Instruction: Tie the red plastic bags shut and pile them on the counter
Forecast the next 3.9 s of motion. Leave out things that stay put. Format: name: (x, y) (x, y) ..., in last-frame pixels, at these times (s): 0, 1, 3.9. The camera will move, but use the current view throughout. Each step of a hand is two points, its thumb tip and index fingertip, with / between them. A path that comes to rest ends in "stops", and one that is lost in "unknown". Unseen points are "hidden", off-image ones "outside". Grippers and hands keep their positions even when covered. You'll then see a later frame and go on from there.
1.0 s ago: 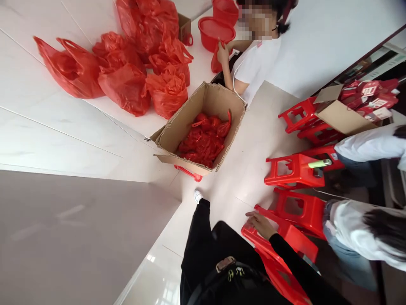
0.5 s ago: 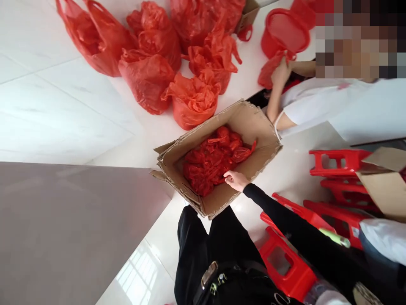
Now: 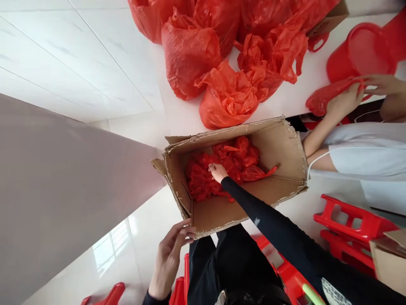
large bunch of red plastic bags: (202, 176) (213, 165) (202, 178)
left hand: (185, 227)/(188, 220) (217, 174)/(223, 180) (214, 181)/(214, 186)
right hand: (205, 166)/(206, 169) (221, 181)/(226, 187) (241, 164)/(241, 162)

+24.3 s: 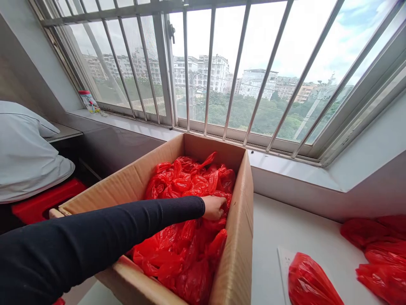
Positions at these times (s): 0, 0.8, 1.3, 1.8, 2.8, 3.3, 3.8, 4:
small knotted red plastic bag: (311, 282) outside outside outside outside outside outside outside

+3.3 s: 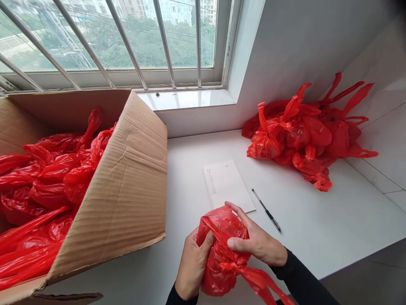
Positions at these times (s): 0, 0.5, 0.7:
left hand: (216, 230)/(223, 227) (220, 242)/(220, 230) (219, 239)/(223, 229)
right hand: (233, 243)/(226, 203) (229, 249)/(226, 205) (228, 236)/(223, 209)

